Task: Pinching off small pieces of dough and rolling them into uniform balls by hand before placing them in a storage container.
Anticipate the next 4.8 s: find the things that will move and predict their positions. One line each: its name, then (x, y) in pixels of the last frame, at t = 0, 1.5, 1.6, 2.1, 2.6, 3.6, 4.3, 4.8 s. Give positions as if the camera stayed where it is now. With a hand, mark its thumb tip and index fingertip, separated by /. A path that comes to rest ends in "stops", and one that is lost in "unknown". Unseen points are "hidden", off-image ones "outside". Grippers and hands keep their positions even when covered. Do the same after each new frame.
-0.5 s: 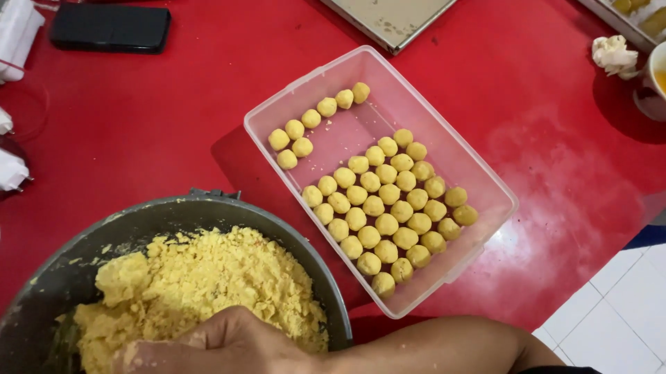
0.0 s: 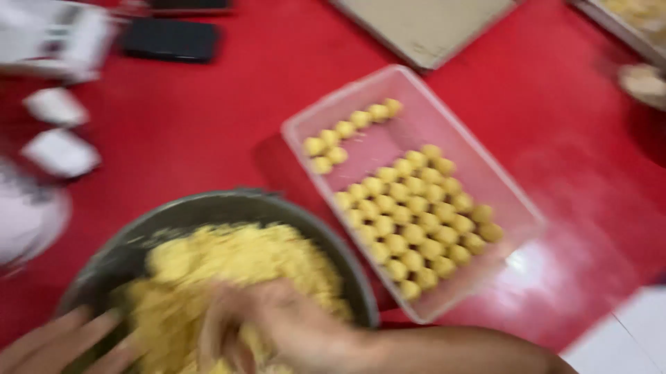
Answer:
small yellow dough ball: hidden outside (181, 364) (180, 371) outside (347, 150) (337, 147) (334, 151)
left hand: outside/(133, 346) outside outside outside outside outside/(133, 323) outside/(124, 335) outside/(116, 341)
right hand: (216, 282)/(211, 361) (210, 269)/(199, 330) (212, 261)/(227, 314) (214, 289)/(192, 284) (219, 251)/(235, 367) (367, 151)/(364, 130) (361, 137)/(355, 126) (350, 152)/(342, 138)

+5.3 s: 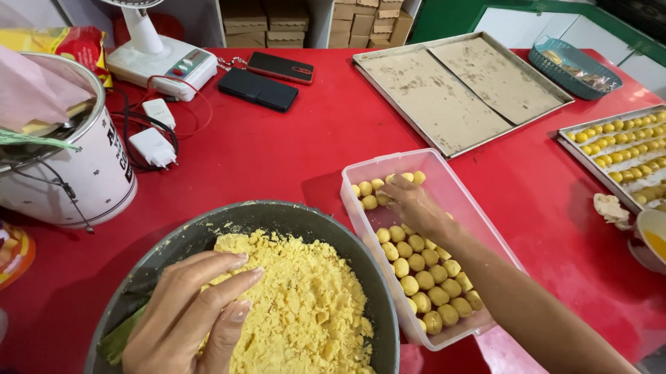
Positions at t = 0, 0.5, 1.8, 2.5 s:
left hand: (234, 300)/(259, 275) (239, 288)/(255, 269) (219, 286)/(227, 255) (212, 281)/(227, 256)
right hand: (386, 204)/(378, 187) (402, 191)/(402, 182) (336, 302)/(317, 270) (301, 333)/(307, 338)

